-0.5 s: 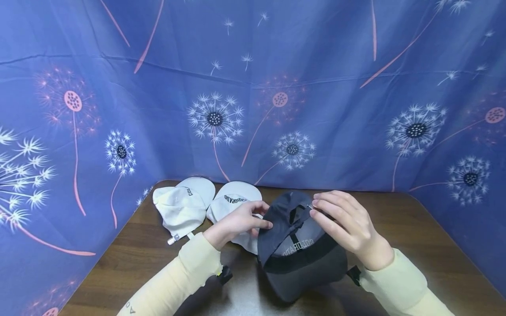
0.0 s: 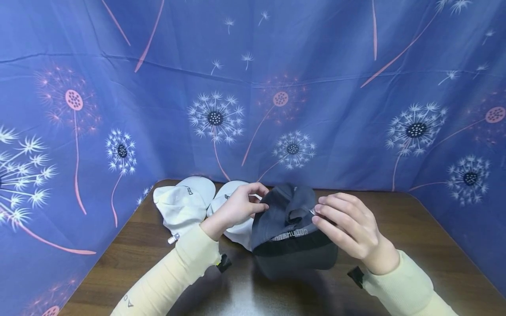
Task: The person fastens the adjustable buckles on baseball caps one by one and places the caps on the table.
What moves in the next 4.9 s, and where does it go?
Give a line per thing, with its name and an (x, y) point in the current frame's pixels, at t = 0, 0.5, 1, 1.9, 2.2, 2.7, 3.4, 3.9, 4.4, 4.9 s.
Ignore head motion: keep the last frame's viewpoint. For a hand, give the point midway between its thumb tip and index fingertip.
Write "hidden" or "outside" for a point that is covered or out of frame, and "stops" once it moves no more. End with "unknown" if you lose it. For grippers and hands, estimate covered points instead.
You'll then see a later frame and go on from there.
dark gray baseball cap: (293, 231) (281, 207) (279, 198) (297, 199) (300, 199) (318, 206) (340, 218) (349, 225) (352, 232) (350, 229)
left hand: (274, 204) (270, 183) (268, 163) (283, 165) (291, 167) (305, 178) (326, 195) (339, 203) (345, 213) (342, 220)
right hand: (323, 219) (317, 228) (304, 234) (326, 187) (329, 188) (348, 191) (369, 206) (381, 215) (384, 227) (381, 229)

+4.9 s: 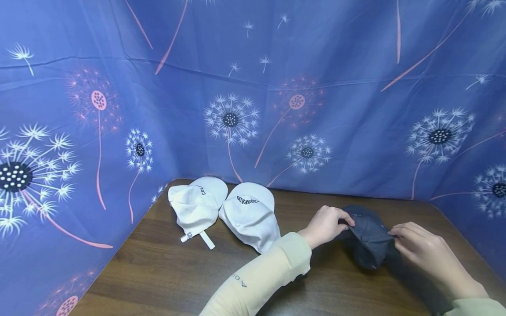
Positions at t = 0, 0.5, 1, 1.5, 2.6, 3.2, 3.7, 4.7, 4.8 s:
dark gray baseball cap: (367, 237) (364, 234) (365, 230) (362, 228) (374, 226) stops
white baseball cap with black lettering: (251, 217) (251, 217) (251, 217) (251, 217) (251, 217) (251, 217) (251, 217) (264, 219) (264, 219)
left hand: (358, 227) (354, 232) (355, 236) (349, 223) (299, 207) (267, 223) (249, 229) (247, 226) (246, 224)
right hand: (401, 239) (396, 238) (395, 233) (383, 220) (317, 211) (296, 217) (283, 223) (276, 232) (276, 232)

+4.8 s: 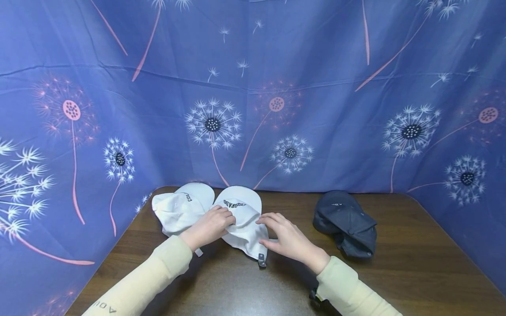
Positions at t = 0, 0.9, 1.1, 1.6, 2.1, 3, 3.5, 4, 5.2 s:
white baseball cap with black lettering: (242, 222) (245, 216) (246, 214) (247, 206) (251, 206) (258, 212) (263, 214) (264, 215) (268, 224)
left hand: (233, 228) (240, 203) (241, 197) (249, 186) (257, 183) (261, 186) (263, 186) (265, 186) (288, 203)
right hand: (263, 233) (268, 225) (269, 224) (274, 220) (278, 218) (296, 212) (302, 202) (304, 197) (301, 202)

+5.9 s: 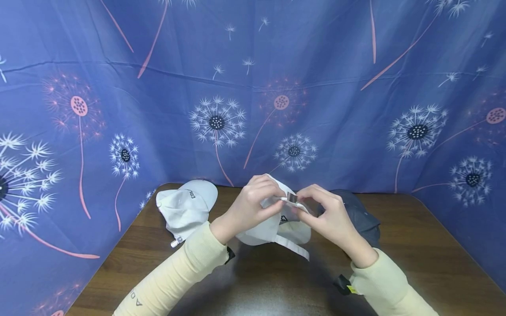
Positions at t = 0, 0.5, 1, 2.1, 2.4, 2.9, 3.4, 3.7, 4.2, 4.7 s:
white baseball cap with black lettering: (275, 220) (279, 221) (281, 222) (283, 222) (282, 222) (284, 223) (285, 220) (286, 217) (286, 212) (287, 212)
left hand: (289, 201) (290, 207) (291, 215) (291, 210) (291, 208) (294, 208) (280, 208) (277, 223) (281, 244) (288, 250)
right hand: (301, 207) (305, 197) (301, 211) (296, 215) (300, 213) (304, 208) (305, 206) (306, 203) (313, 195) (313, 194)

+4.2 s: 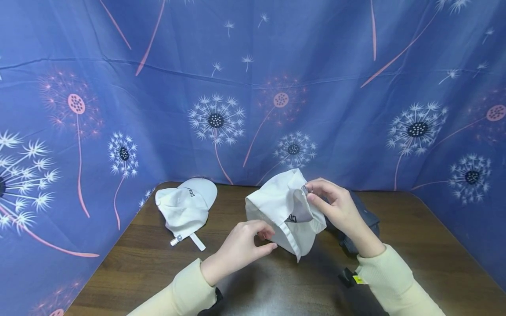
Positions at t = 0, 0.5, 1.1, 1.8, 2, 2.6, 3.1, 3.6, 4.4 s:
white baseball cap with black lettering: (285, 211) (286, 211) (287, 211) (289, 211) (289, 211) (291, 213) (288, 222) (273, 229) (273, 223)
left hand: (280, 243) (288, 248) (298, 255) (295, 258) (294, 258) (290, 250) (288, 229) (283, 202) (285, 176)

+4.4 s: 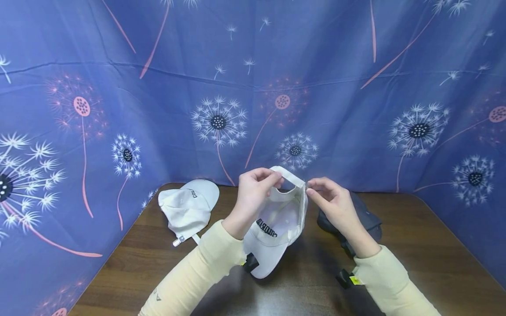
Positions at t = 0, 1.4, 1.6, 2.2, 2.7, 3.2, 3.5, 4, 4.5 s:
left hand: (287, 176) (287, 179) (287, 179) (289, 180) (291, 183) (296, 183) (298, 185) (301, 188) (303, 188)

